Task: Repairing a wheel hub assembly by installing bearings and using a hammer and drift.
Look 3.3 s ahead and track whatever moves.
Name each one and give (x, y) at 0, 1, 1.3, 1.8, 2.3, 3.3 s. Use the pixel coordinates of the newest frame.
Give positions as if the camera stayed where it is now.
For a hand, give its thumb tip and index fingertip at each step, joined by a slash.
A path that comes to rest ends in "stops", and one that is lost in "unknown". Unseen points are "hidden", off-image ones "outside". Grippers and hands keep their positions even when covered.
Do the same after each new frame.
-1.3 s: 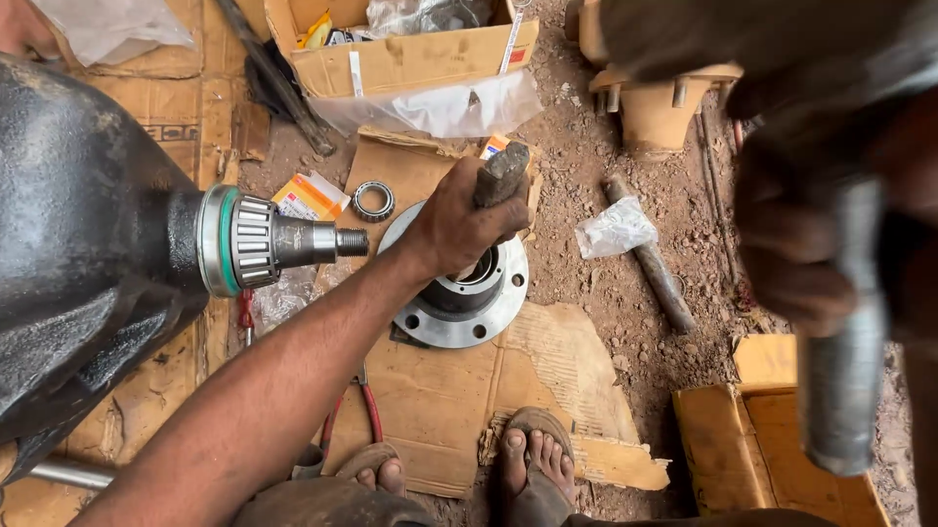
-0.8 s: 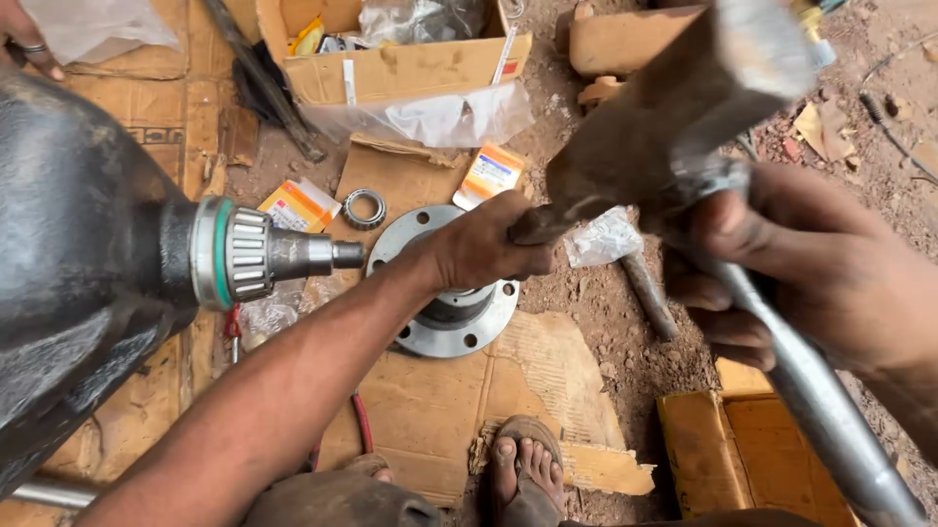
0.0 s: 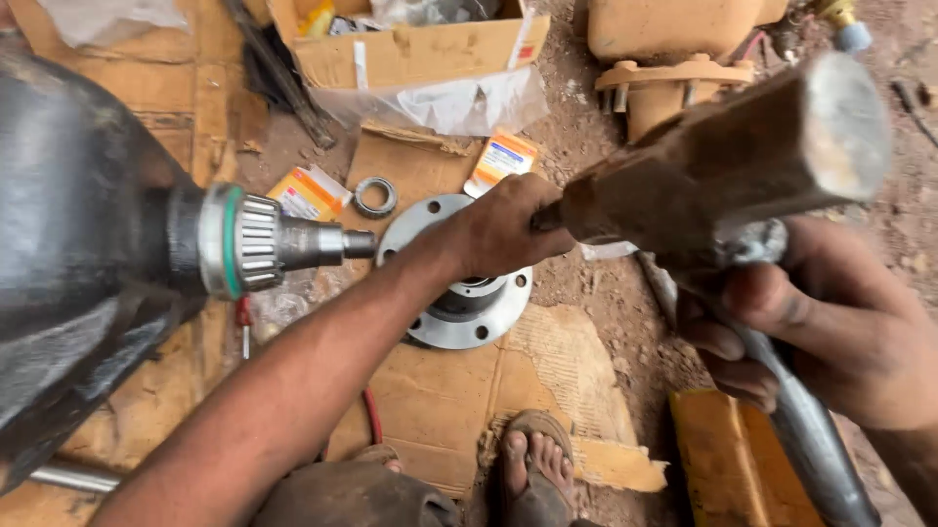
steel sledge hammer with metal handle: (736, 227) (683, 198) (779, 161) (871, 103) (796, 200) (554, 383)
steel drift punch: (545, 218) (518, 172) (543, 183) (547, 191) (519, 191) (433, 367)
left hand: (566, 241)/(542, 238) (548, 181)/(526, 193) (569, 200)/(539, 207) (570, 214)/(543, 222) (550, 221)/(525, 224) (432, 376)/(407, 353)
right hand: (737, 277)/(679, 276) (678, 247)/(672, 268) (760, 224)/(727, 237) (741, 246)/(722, 247) (838, 273)/(760, 271) (575, 414)/(580, 380)

